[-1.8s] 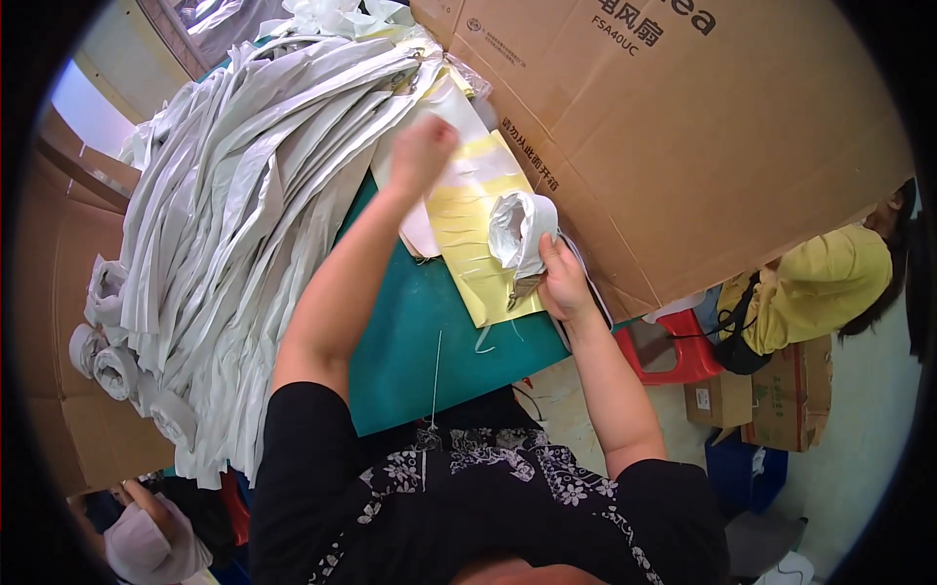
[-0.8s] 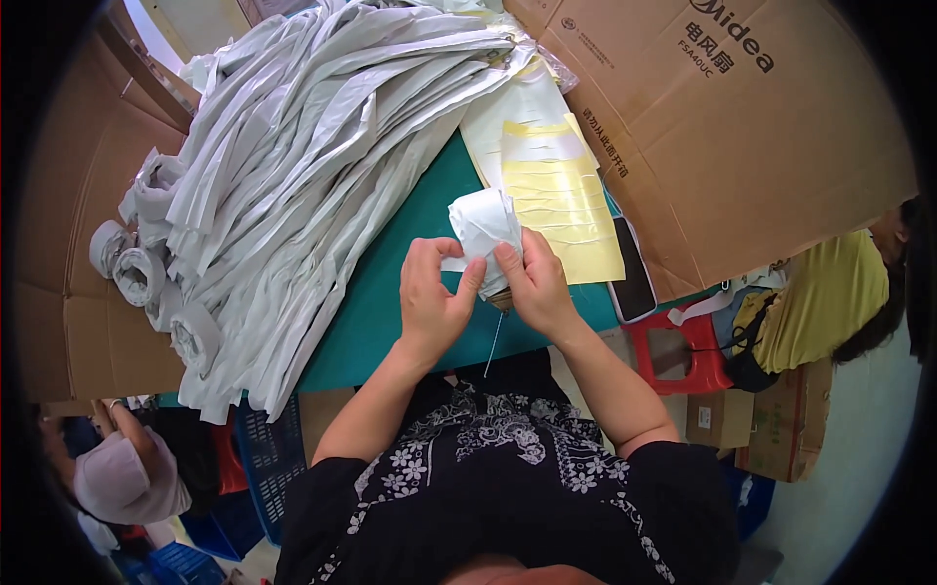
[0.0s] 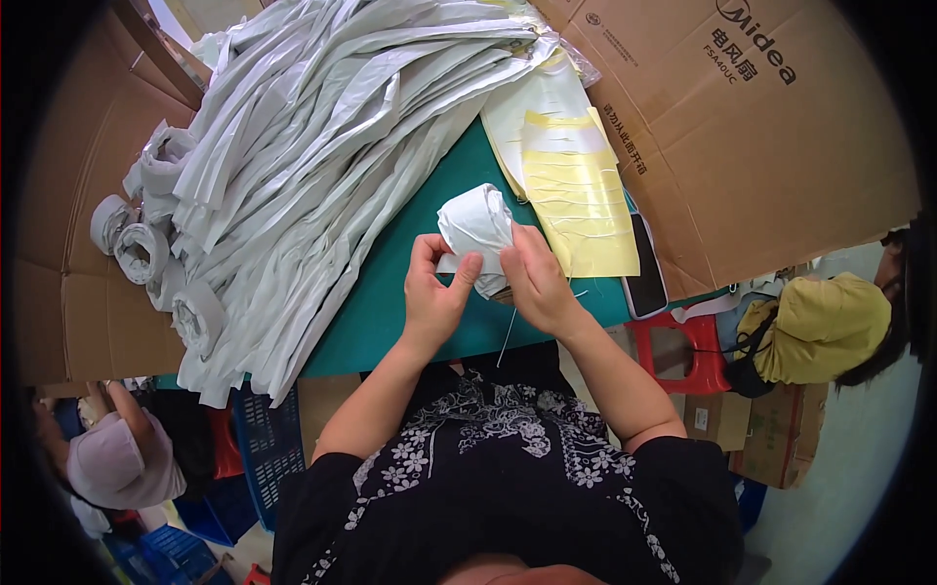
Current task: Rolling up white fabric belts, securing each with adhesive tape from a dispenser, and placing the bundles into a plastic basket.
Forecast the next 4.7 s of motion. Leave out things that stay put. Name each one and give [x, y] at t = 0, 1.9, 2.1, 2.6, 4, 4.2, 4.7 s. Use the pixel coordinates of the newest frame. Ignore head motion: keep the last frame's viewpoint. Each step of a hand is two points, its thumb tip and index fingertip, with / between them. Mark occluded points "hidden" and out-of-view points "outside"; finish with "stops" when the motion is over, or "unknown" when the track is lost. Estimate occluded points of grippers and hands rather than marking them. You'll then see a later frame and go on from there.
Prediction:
white fabric belt: [477, 234] [448, 268] [470, 250] [457, 246] [467, 338] [468, 348] [398, 315]
white adhesive tape strip: [448, 263] [465, 278] [485, 258] [470, 286] [483, 319] [479, 331] hidden
left hand: [477, 254]/[458, 248] [425, 319]/[454, 280] [384, 302]/[395, 284] [463, 296]/[471, 287] [464, 336]/[457, 311] [450, 337]/[446, 320] [384, 331]/[386, 292]
right hand: [497, 253]/[495, 231] [472, 309]/[468, 279] [492, 292]/[489, 271] [487, 286]/[486, 267] [473, 293]/[461, 318] [461, 301]/[455, 331] [407, 329]/[389, 307]

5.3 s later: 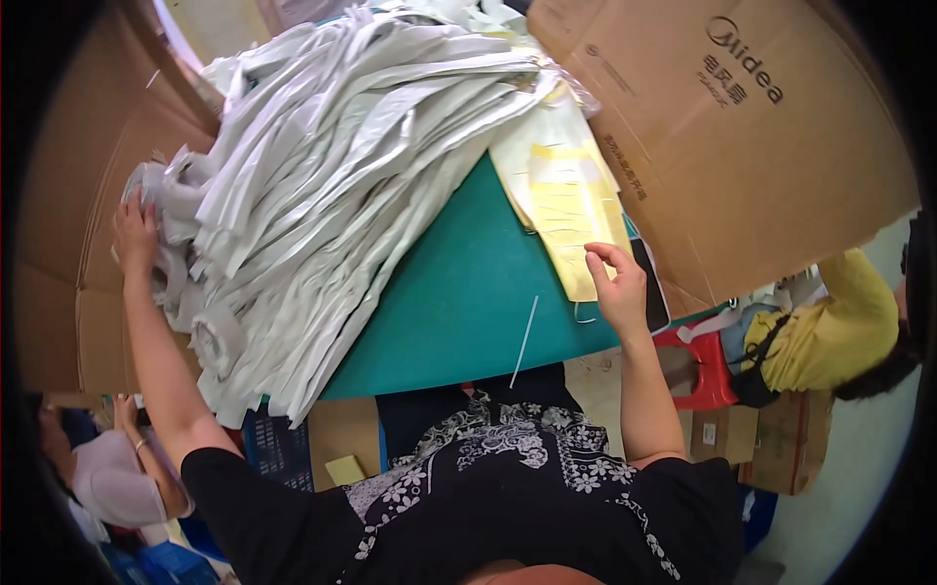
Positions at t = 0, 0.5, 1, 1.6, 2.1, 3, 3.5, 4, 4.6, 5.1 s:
white fabric belt: hidden hidden [385, 260] [453, 262] [466, 270] [459, 295] [435, 325] [440, 299] [443, 306] [459, 263]
yellow tape backing sheet: [575, 216] [580, 219] [592, 195] stops
left hand: [137, 202]/[122, 190] [380, 208]/[376, 188] [379, 312]/[360, 314] [442, 329]/[445, 329] [411, 384]/[411, 362] [454, 417]/[454, 396] [404, 492]/[402, 487] [390, 465]/[389, 456] [413, 470]/[412, 478] [404, 443]/[396, 433]
right hand: [590, 256]/[593, 245] [609, 170]/[613, 157] [497, 249]/[496, 247] [448, 298]/[444, 310] [450, 300]/[445, 299] [455, 351]/[429, 368] [417, 350]/[405, 350] [400, 363]/[391, 353] [453, 278]/[426, 289] [457, 247]/[441, 258]

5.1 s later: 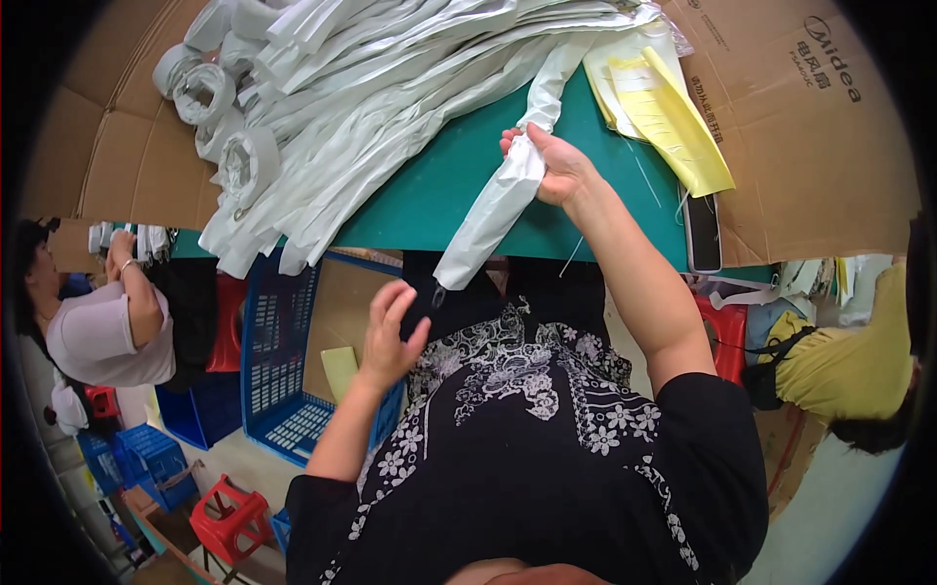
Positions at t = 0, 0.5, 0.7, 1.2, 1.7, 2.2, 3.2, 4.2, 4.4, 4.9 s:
white fabric belt: [530, 139] [552, 137] [546, 124] [500, 68] [574, 10] [505, 105] [559, 39] [592, 95] [593, 100] [575, 147]
left hand: [424, 320]/[420, 303] [483, 291]/[513, 291] [472, 318]/[489, 309] [180, 457]/[185, 457] [432, 249]/[451, 243] [435, 258]/[446, 246] [447, 250]/[455, 243] [578, 206]/[574, 215] [580, 188]/[579, 197] [575, 163]/[584, 177]
right hand: [532, 122]/[512, 129] [549, 119]/[531, 125] [557, 89]/[546, 86] outside outside outside outside [586, 140]/[563, 141] [589, 152]/[569, 147] [590, 188]/[581, 172]

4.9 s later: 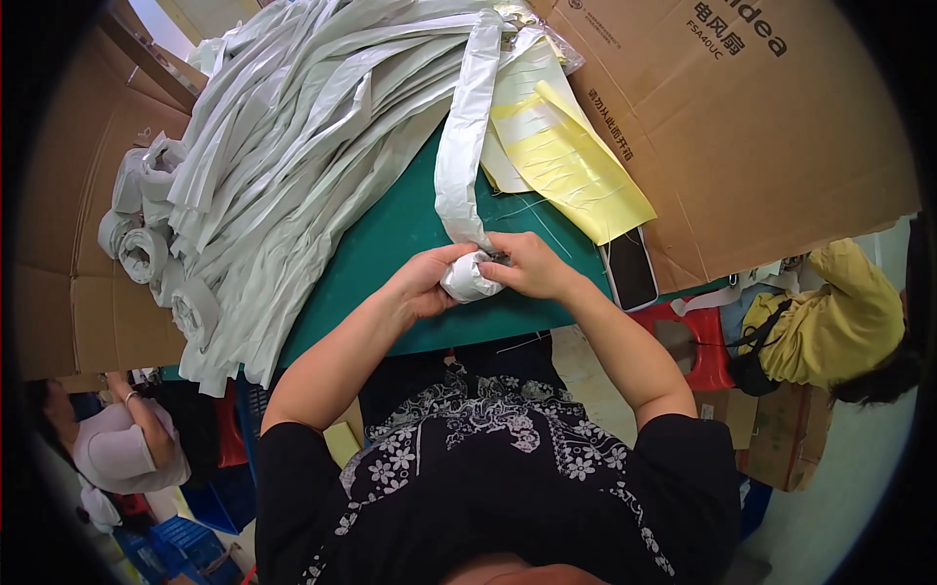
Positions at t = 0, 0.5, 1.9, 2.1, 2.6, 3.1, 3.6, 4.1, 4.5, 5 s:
white fabric belt: [464, 227] [489, 229] [476, 263] [485, 270] [475, 291] [488, 288] [484, 279] [485, 280] [479, 249] [486, 256]
left hand: [468, 243]/[484, 251] [455, 279]/[467, 258] [474, 308]/[477, 278] [479, 326]/[485, 306] [476, 301]/[482, 304] [479, 324]/[483, 302] [469, 311]/[478, 305] [494, 311]/[497, 293] [486, 301]/[484, 260] [499, 293]/[491, 255]
right hand: [484, 268]/[475, 251] [489, 237]/[475, 230] [487, 258]/[471, 243] [498, 260]/[482, 227] [486, 299]/[465, 264] [485, 260]/[468, 260] [489, 273]/[474, 238] [496, 267]/[470, 252] [510, 272]/[494, 264] [496, 303]/[503, 266]

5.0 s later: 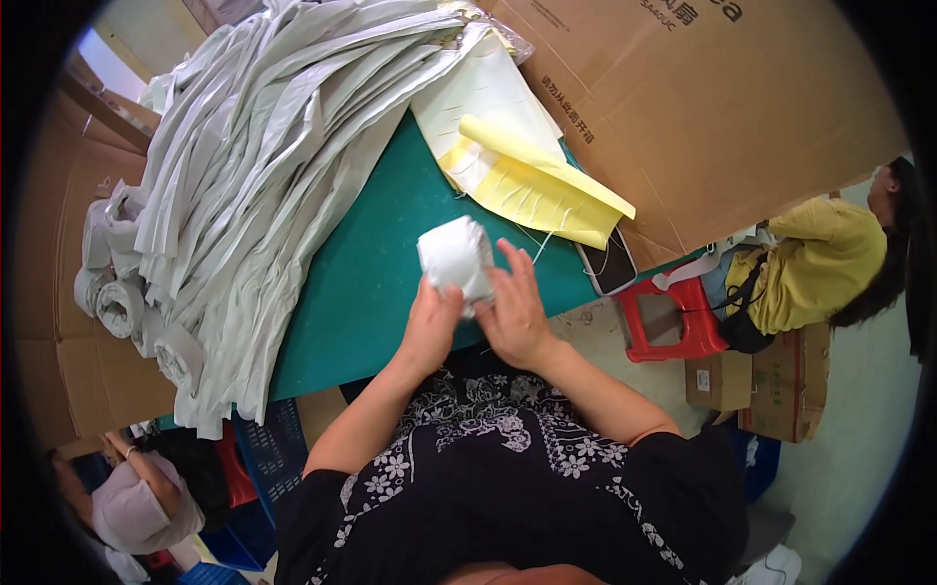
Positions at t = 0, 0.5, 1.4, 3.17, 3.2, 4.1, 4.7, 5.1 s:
white fabric belt: [457, 260] [502, 249] [542, 141] [391, 232] [391, 234] [360, 273] [356, 287] [367, 270]
white adhesive tape strip: hidden hidden hidden [371, 283] [371, 284] [380, 280] [380, 302] [368, 272]
left hand: [476, 296]/[462, 258] [468, 247]/[483, 247] [482, 155]/[462, 149] [388, 261]/[380, 287] [387, 262]/[378, 288] [393, 323]/[379, 269] [380, 348]/[375, 289] [315, 312]/[321, 299]
right hand: [473, 306]/[475, 268] [523, 282]/[520, 257] [559, 149]/[544, 143] [402, 275]/[407, 241] [401, 278]/[406, 243] [392, 314]/[375, 288] [393, 330]/[387, 307] [411, 311]/[395, 293]

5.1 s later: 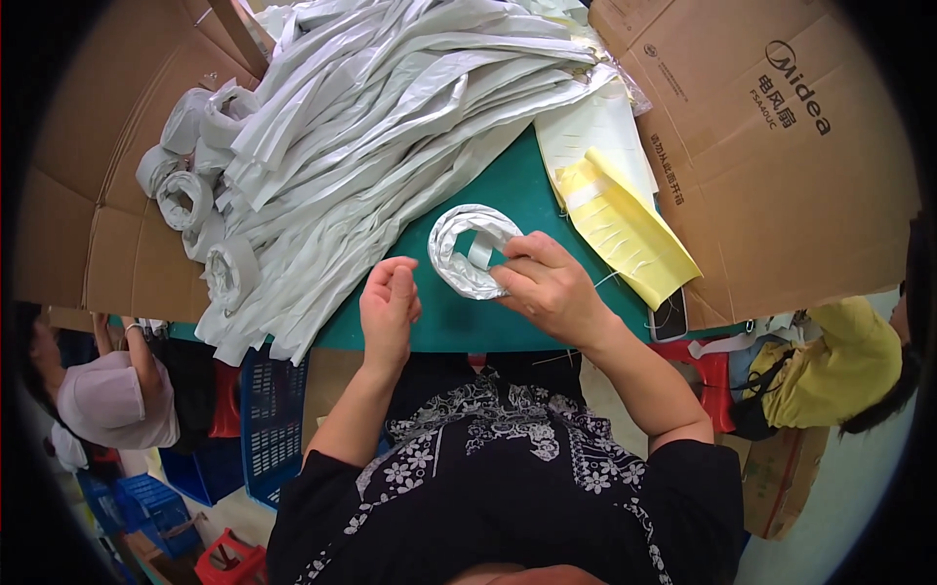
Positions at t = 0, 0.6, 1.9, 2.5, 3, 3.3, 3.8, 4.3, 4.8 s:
white fabric belt: [476, 250] [485, 250] [493, 314] [457, 329] [202, 232] [211, 224] stops
white fabric belt: hidden hidden hidden hidden hidden hidden [400, 236] [453, 260] [472, 273]
white adhesive tape strip: [480, 252] [492, 252] [507, 309] hidden hidden hidden hidden hidden hidden
left hand: [411, 272]/[417, 263] [493, 265]/[488, 274] [476, 324]/[493, 299] [438, 335]/[446, 288] [173, 243]/[167, 230] [220, 232]/[206, 228] [384, 270]/[385, 251] [449, 268]/[444, 263] [430, 354]/[439, 337]
right hand: [505, 300]/[502, 278] [520, 293]/[522, 285] [501, 283]/[495, 309] [475, 306]/[470, 323] [534, 242]/[525, 247] [504, 254]/[501, 257] [406, 236]/[404, 251] [454, 260]/[446, 266] [472, 257]/[466, 263]

